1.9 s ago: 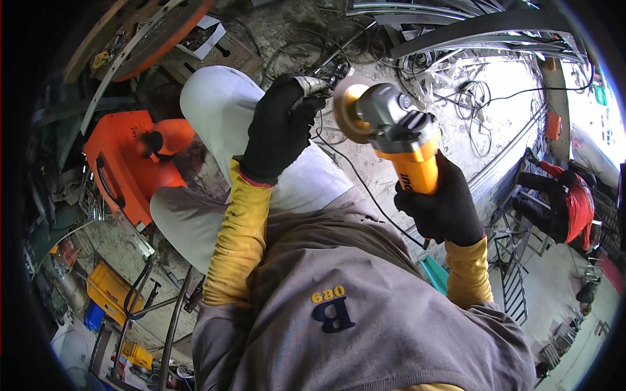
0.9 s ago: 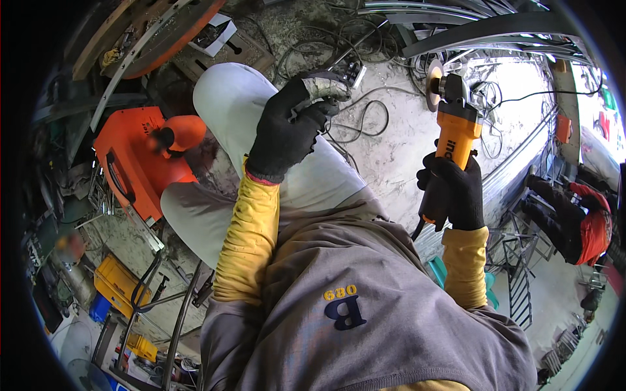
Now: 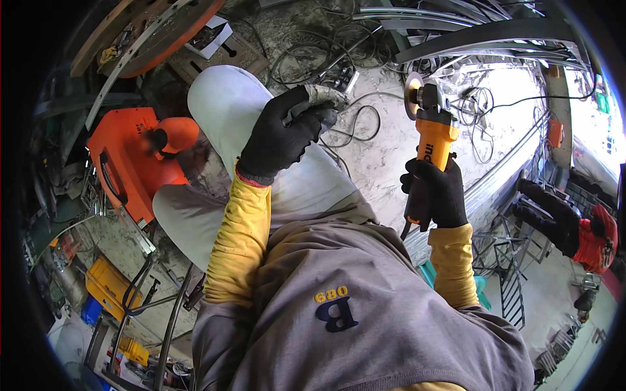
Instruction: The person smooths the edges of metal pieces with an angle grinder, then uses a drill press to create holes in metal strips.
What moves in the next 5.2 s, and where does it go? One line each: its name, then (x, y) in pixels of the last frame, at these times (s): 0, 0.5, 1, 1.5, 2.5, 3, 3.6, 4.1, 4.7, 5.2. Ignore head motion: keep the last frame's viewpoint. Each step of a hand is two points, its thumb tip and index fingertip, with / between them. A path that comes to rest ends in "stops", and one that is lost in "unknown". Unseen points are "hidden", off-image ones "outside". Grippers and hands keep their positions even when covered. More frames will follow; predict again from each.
yellow angle grinder: (434, 143) (435, 143) (444, 138) (427, 55) (501, 105) (429, 100) (355, 64) (221, 64) (208, 71) (212, 65)
small drill bit: hidden hidden hidden hidden hidden hidden hidden (172, 193) (182, 177) hidden
left hand: (319, 113)/(329, 99) (319, 116)/(334, 105) (331, 113)/(337, 99) (386, 144)/(373, 103) (377, 132)/(373, 126) (398, 166)/(386, 147) (125, 213)/(132, 190) (158, 187)/(174, 171) (183, 164)/(196, 153) (175, 136)/(189, 127)
right hand: (414, 165)/(416, 162) (414, 166)/(416, 163) (421, 157)/(420, 153) (402, 52)/(392, 53) (442, 97)/(412, 79) (389, 98)/(390, 115) (371, 90)/(367, 72) (251, 64)/(239, 54) (239, 65)/(220, 56) (274, 42)/(263, 29)

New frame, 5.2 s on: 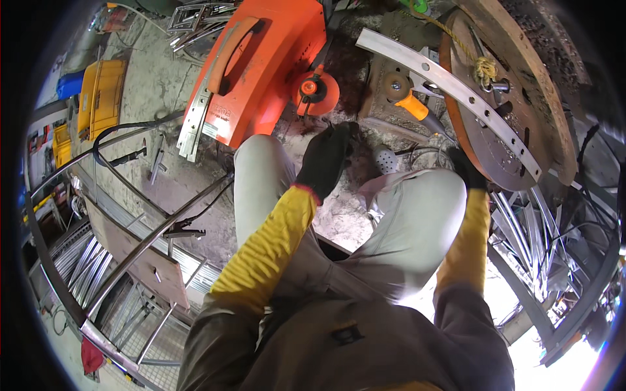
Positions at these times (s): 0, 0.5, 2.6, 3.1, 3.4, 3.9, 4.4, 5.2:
orange pump spray bottle: (315, 93) (315, 93) (333, 146) (332, 142) stops
left hand: (345, 125)/(357, 130) (349, 107)/(360, 115) (333, 119)/(338, 138) (336, 120)/(336, 135) (337, 119)/(334, 136) (337, 122)/(333, 134) (335, 125)/(336, 128) (336, 123)/(328, 134)
right hand: (457, 155)/(464, 138) (371, 163)/(380, 134) (353, 120)/(358, 113) (351, 121)/(357, 112) (353, 120)/(360, 112) (352, 124)/(359, 115) stops

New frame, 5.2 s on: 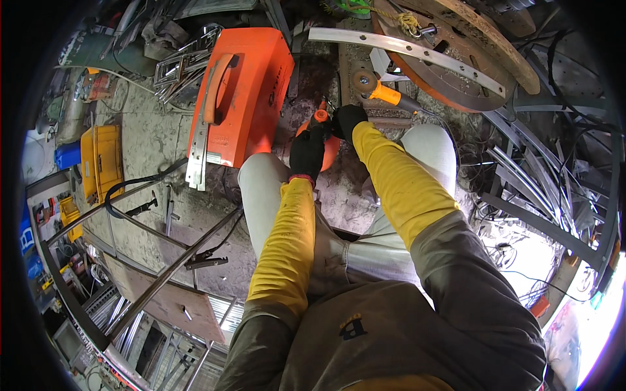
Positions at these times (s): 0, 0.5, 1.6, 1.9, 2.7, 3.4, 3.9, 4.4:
small drill bit: (331, 105) (330, 102) (329, 101) (332, 100) hidden hidden (445, 7) (448, 6)
orange pump spray bottle: (322, 143) (322, 142) (322, 143) (325, 142) (294, 124) (323, 126) stops
left hand: (321, 128)/(318, 141) (317, 126)/(318, 137) (319, 125)/(318, 140) (322, 128)/(322, 135) (311, 125)/(314, 120) (368, 94)/(362, 78) (448, 26)/(426, 17) (454, 21)/(435, 18)
right hand: (334, 131)/(339, 124) (329, 128)/(336, 122) (335, 125)/(337, 119) (338, 123)/(339, 117) (344, 93)/(347, 94) (386, 76)/(383, 70) outside outside

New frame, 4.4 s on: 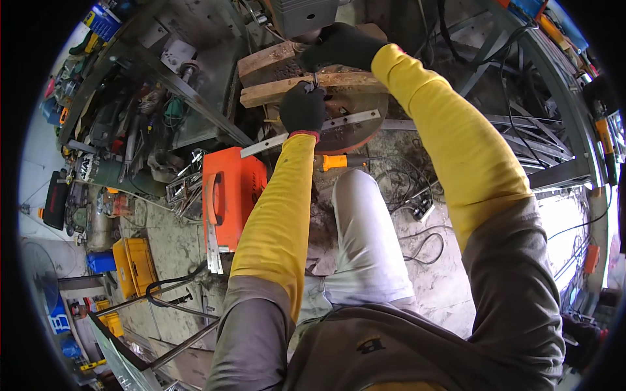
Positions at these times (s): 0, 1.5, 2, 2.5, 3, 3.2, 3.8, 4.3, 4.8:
left hand: (323, 87)/(314, 94) (337, 89)/(329, 84) (298, 73)/(294, 65) (300, 82)/(297, 73) (319, 89)/(317, 80) (325, 89)/(324, 80) (310, 83)/(310, 74) (182, 230)/(177, 220) (255, 153)/(251, 137)
right hand: (303, 59)/(309, 52) (317, 66)/(328, 44) (288, 55)/(295, 44) (279, 61)/(290, 46) (282, 59)/(293, 44) (287, 58)/(297, 44) (283, 52)/(289, 40) (380, 110)/(390, 78) (421, 192)/(423, 180)

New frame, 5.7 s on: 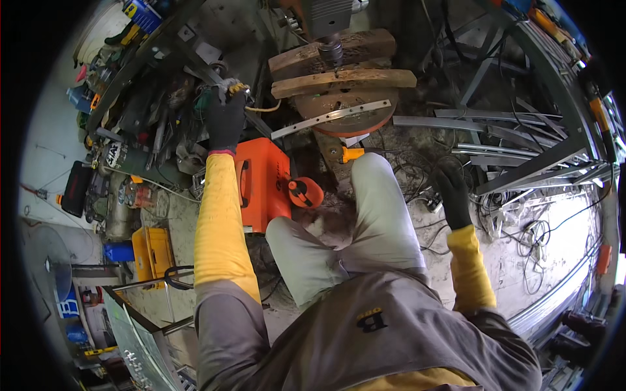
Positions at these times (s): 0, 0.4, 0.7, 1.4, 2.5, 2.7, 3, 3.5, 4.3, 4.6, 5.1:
chuck key on yellow rope: (236, 89) (273, 85) (189, 130) (313, 90) (348, 114) (344, 111) (346, 105) (364, 81) (343, 60) (343, 60) (349, 56)
steel drill press chuck: (332, 53) (332, 53) (332, 53) (332, 53) (332, 53) (332, 53) (332, 53) (323, 55) (322, 61) (329, 61) (338, 56)
left hand: (246, 90)/(241, 82) (268, 92)/(260, 84) (190, 129)/(185, 125) (304, 93)/(291, 80) (316, 125)/(311, 111) (334, 121)/(325, 109) (347, 116)/(335, 110) (325, 50)/(325, 46) (314, 63)/(315, 49) (310, 47)/(319, 52) (321, 64)/(328, 47)
right hand: (437, 175)/(434, 168) (333, 110)/(326, 105) (387, 146)/(381, 136) (339, 108)/(333, 100) (364, 96)/(351, 80) (354, 98)/(339, 88) (365, 92)/(349, 95) (365, 67)/(359, 70) (344, 61)/(343, 47) (344, 56)/(341, 45) (345, 58)/(341, 56)

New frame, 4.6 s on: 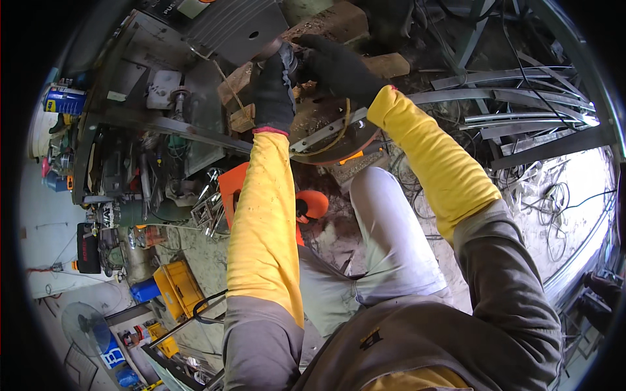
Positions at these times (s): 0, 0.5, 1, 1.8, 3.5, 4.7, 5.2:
chuck key on yellow rope: (303, 66) (312, 56) (314, 58) (302, 64) (338, 72) (314, 58) (310, 55)
steel drill press chuck: (289, 65) (297, 58) (300, 60) (290, 66) (282, 62) (300, 62) (295, 59)
left hand: (261, 56)/(274, 57) (280, 72)/(282, 50) (287, 65)/(289, 46) (286, 64)/(280, 44) (278, 59)/(285, 47) (281, 54)/(284, 44) (281, 52)/(281, 46)
right hand: (303, 60)/(297, 43) (307, 59)/(302, 55) (308, 58)/(302, 48) (308, 60)/(299, 53) (332, 58)/(329, 55) (310, 56)/(305, 50) (312, 54)/(308, 53)

